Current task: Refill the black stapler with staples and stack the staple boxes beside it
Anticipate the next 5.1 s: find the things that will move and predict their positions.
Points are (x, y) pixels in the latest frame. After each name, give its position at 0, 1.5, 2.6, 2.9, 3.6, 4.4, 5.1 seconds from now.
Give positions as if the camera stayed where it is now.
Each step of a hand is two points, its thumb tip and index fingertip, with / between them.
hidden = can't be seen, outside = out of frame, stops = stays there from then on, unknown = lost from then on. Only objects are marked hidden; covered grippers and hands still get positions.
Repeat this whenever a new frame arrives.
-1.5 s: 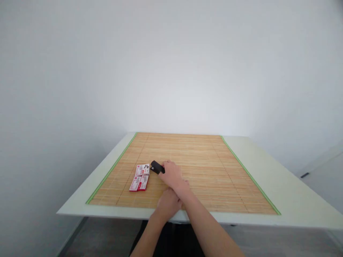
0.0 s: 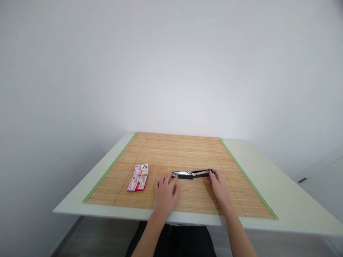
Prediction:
black stapler: (192, 174) (192, 174) (192, 174) (192, 174) (192, 174) (192, 175) (196, 182)
red and white staple box: (141, 183) (190, 191) (184, 191) (190, 193) (193, 191) (188, 194) (188, 194)
left hand: (176, 187)/(179, 177) (183, 199)/(183, 187) (178, 197)/(181, 189) (178, 197)/(181, 189) (180, 198)/(182, 187) (179, 181)/(177, 172) (184, 187)/(182, 182)
right hand: (211, 172)/(209, 170) (203, 189)/(199, 197) (186, 191)/(185, 193) (188, 187)/(188, 188) (199, 197)/(198, 187) (190, 191)/(188, 189) (185, 184)/(183, 182)

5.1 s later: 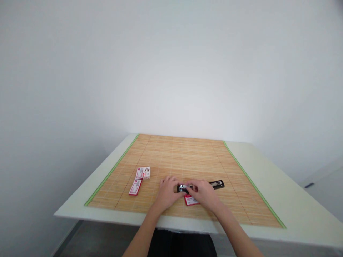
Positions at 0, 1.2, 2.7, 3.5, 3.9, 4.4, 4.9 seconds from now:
black stapler: (199, 186) (197, 188) (202, 185) (198, 188) (195, 190) (190, 191) (191, 191)
red and white staple box: (191, 200) (191, 200) (186, 194) (184, 196) (186, 196) (183, 196) (183, 197)
left hand: (187, 192)/(185, 186) (186, 192)/(185, 186) (186, 202)/(191, 187) (184, 208)/(179, 199) (187, 207)/(185, 188) (185, 209)/(183, 190) (141, 188)/(136, 177)
right hand: (188, 188)/(185, 187) (209, 183)/(207, 177) (202, 188)/(202, 187) (199, 202)/(198, 187) (197, 207)/(196, 194) (192, 208)/(192, 193) (193, 207)/(192, 191)

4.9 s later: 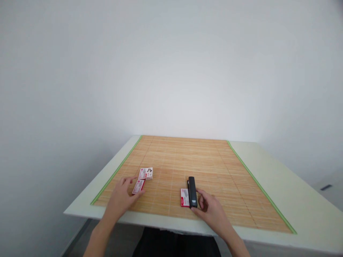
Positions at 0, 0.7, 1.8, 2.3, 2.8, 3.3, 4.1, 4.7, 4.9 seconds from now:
red and white staple box: (143, 173) (144, 168) (186, 196) (185, 197) hidden hidden hidden hidden hidden
red and white staple box: (138, 187) (138, 187) (138, 187) (138, 187) (185, 196) stops
white staple box with dark picture: (150, 173) (150, 173) (150, 173) (150, 173) (150, 173) (150, 173) (185, 179) stops
left hand: (143, 188)/(139, 177) (151, 175)/(148, 163) (188, 213)/(184, 186) (138, 194)/(140, 181) (186, 207)/(188, 191) (166, 177)/(165, 173) (183, 178)/(185, 174) (185, 189)/(183, 179) (187, 193)/(182, 180)
right hand: (195, 208)/(194, 191) (195, 207)/(195, 191) (195, 209)/(196, 196) (195, 208)/(196, 191) (194, 208)/(196, 199) (195, 209)/(196, 197) (195, 208)/(194, 193) stops

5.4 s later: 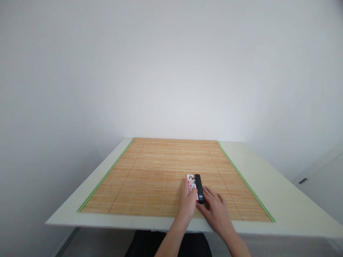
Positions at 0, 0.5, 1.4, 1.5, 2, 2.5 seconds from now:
black stapler: (199, 188) (214, 187) (220, 187) (225, 187) (228, 186) (228, 187)
red and white staple box: (193, 191) (201, 191) (215, 190) (220, 190) (223, 189) (224, 190)
white staple box with dark picture: (191, 179) (197, 179) (210, 177) (214, 178) (217, 177) (217, 178)
right hand: (198, 204)/(198, 189) (214, 202)/(212, 188) (221, 202)/(219, 189) (225, 203)/(222, 189) (229, 203)/(227, 188) (229, 203)/(226, 189)

